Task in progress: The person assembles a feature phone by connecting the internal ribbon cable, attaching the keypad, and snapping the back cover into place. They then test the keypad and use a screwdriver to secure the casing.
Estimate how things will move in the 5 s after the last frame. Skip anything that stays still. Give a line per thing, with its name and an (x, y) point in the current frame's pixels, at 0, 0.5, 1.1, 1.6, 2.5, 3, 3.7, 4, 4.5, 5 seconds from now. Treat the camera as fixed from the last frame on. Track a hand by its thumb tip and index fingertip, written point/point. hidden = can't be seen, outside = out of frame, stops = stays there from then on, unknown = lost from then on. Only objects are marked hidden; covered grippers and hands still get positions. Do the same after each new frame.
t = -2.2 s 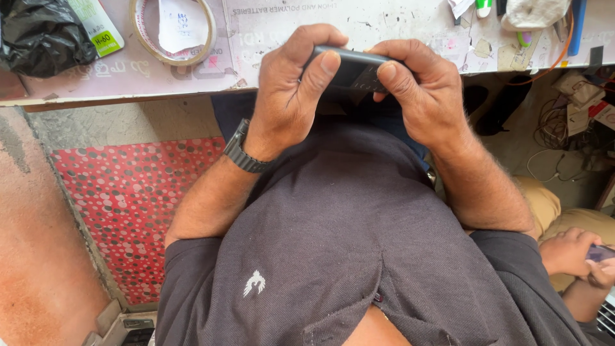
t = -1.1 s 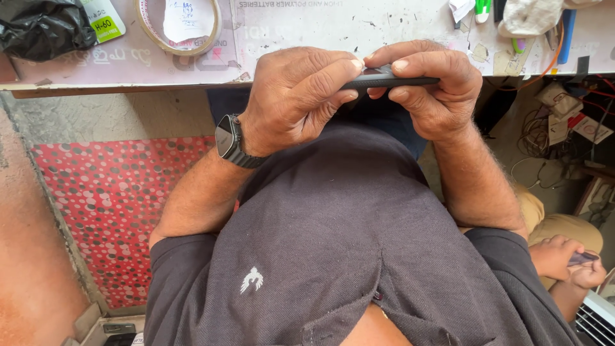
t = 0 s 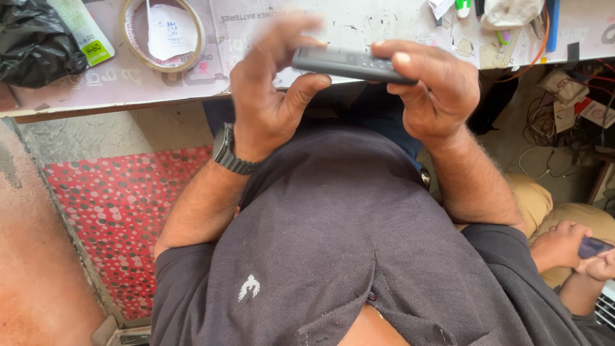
black feature phone with red battery: (354, 65) (328, 46) (336, 53) (343, 56) (345, 50) (346, 50) (347, 51) (349, 51) (346, 49) (353, 48)
left hand: (327, 86)/(307, 29) (317, 55)/(315, 26) (326, 65)/(322, 26) (336, 72)/(326, 26) (331, 55)/(329, 14) (332, 60)/(331, 19) (335, 59)/(326, 16) (339, 63)/(331, 23) (335, 58)/(326, 13) (342, 59)/(329, 21)
right hand: (396, 86)/(393, 57) (362, 89)/(365, 35) (365, 72)/(352, 51) (367, 73)/(357, 61) (380, 54)/(362, 52) (378, 53)/(361, 52) (373, 65)/(360, 55) (373, 65)/(362, 57) (369, 72)/(357, 54) (351, 81)/(348, 53)

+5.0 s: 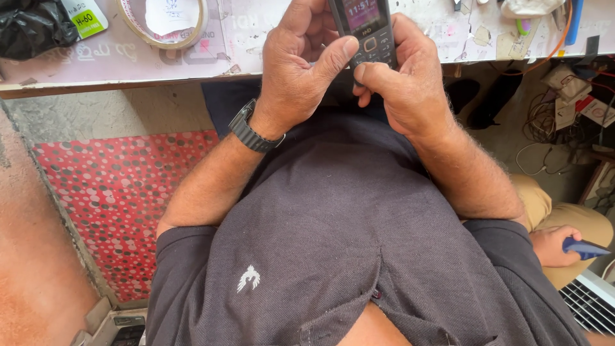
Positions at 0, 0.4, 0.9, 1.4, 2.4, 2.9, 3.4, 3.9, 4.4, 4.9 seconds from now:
black feature phone with red battery: (366, 31) (368, 35) (366, 35) (364, 34) (365, 37) (365, 37) (365, 34) (361, 26) (361, 15) (360, 9)
left hand: (354, 42)/outside (356, 52)/(348, 5) (355, 50)/(347, 4) (353, 49)/(344, 2) (354, 50)/(347, 3) (354, 51)/(349, 4) (356, 51)/(350, 3) (350, 42)/outside (348, 28)/outside (351, 26)/outside
right hand: (362, 67)/(360, 36) (363, 69)/(354, 36) (377, 67)/(355, 37) (392, 66)/(356, 42) (393, 65)/(355, 45) (392, 62)/(354, 45) (392, 57)/(354, 43) (382, 65)/(361, 39) (409, 40)/(362, 26) (413, 39)/(371, 19)

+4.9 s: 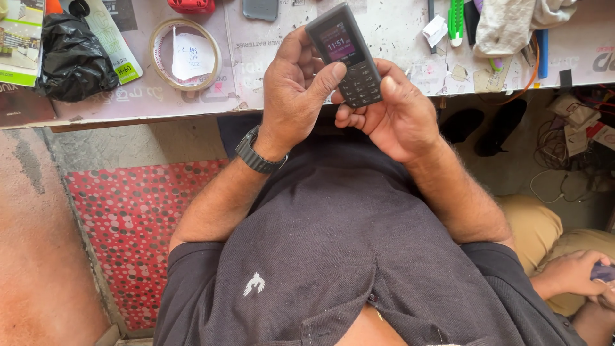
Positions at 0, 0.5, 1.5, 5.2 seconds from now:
left hand: (339, 69)/(327, 31) (328, 65)/(314, 37) (339, 55)/(339, 27) (287, 55)/(280, 45)
right hand: (393, 78)/(357, 63) (393, 79)/(367, 63) (369, 86)/(414, 44) (518, 41)/(530, 37)

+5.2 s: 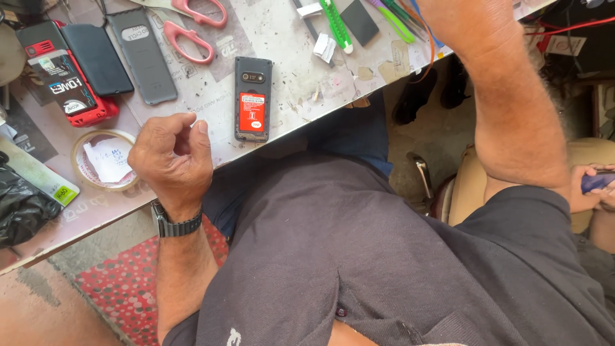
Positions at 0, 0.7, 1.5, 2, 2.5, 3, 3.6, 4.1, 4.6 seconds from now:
lime green screwdriver: hidden hidden (280, 36) (248, 57) (221, 75) (228, 75) (231, 77) (235, 78) hidden
left hand: (202, 121)/(190, 118) (202, 119)/(193, 118) (180, 126)/(168, 127) (185, 125)/(172, 125) (210, 111)/(190, 101) (205, 113)/(200, 112) (204, 118)/(197, 122) (208, 120)/(197, 120) (279, 145)/(238, 101)
right hand: (412, 18)/(421, 12) (400, 11)/(408, 8) (242, 56)/(253, 53) unknown

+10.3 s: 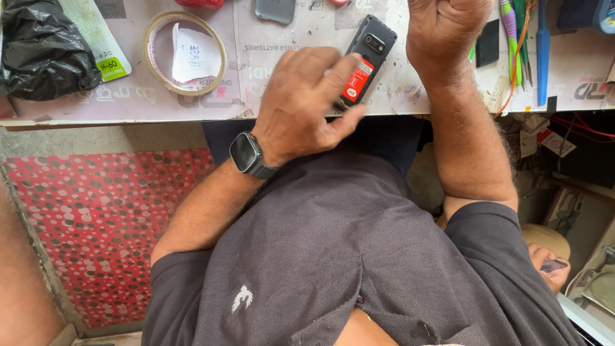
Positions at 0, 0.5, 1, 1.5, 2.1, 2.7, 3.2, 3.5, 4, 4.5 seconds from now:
lime green screwdriver: hidden hidden hidden (409, 30) (398, 42) (397, 42) (394, 45) (408, 41) (398, 47) (391, 48)
left hand: (360, 109)/(353, 57) (334, 65)/(330, 53) (332, 64)/(330, 52) (336, 64)/(328, 49) (334, 64)/(327, 63) (333, 64)/(326, 65) (334, 64)/(326, 66) (340, 80)/(330, 56) (352, 115)/(339, 76) (353, 115)/(339, 76)
right hand: outside/(419, 4) outside/(419, 10) outside/(417, 3) (399, 39)/outside (390, 49)/outside (390, 50)/outside (375, 58)/outside (393, 49)/outside (382, 54)/(418, 10) (375, 53)/(402, 13)

